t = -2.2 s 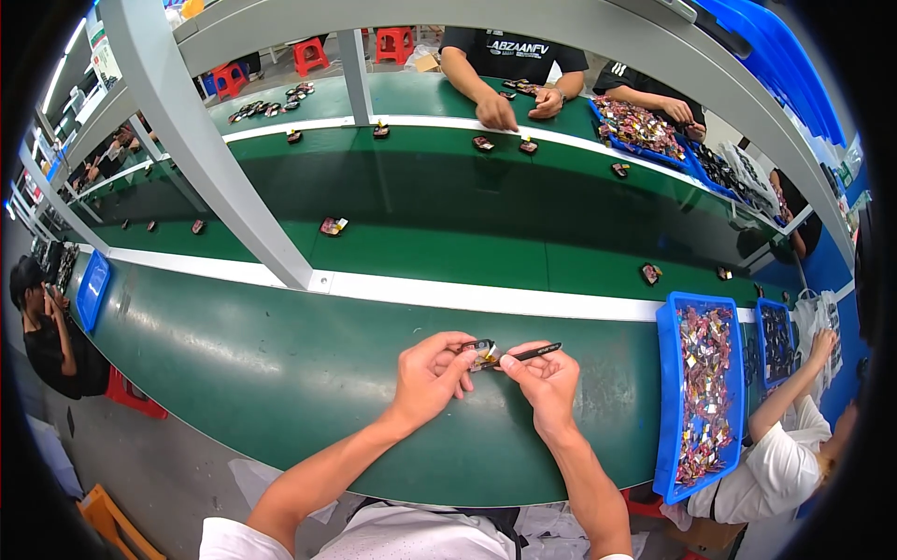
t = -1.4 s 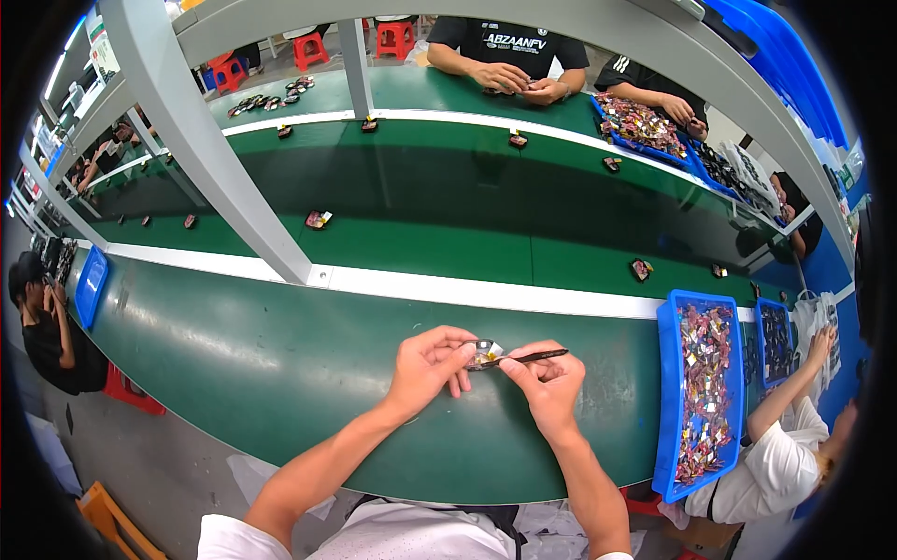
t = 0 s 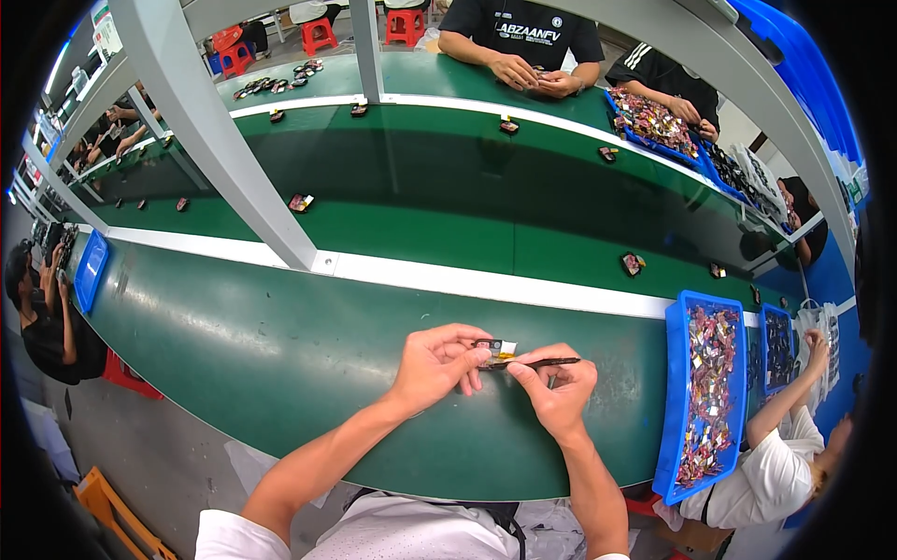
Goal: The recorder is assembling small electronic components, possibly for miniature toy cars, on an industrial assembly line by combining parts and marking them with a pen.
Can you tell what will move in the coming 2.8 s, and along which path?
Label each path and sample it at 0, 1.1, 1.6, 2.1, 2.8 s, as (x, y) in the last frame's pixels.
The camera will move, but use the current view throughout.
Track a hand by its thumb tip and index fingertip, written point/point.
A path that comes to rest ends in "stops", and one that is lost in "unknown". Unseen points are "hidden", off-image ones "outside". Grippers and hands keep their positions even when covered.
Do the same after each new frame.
black pen-like tool: (538, 363) (530, 372) (527, 385) stops
right hand: (514, 365)/(523, 361) (503, 369)/(513, 364) (502, 373)/(503, 377) stops

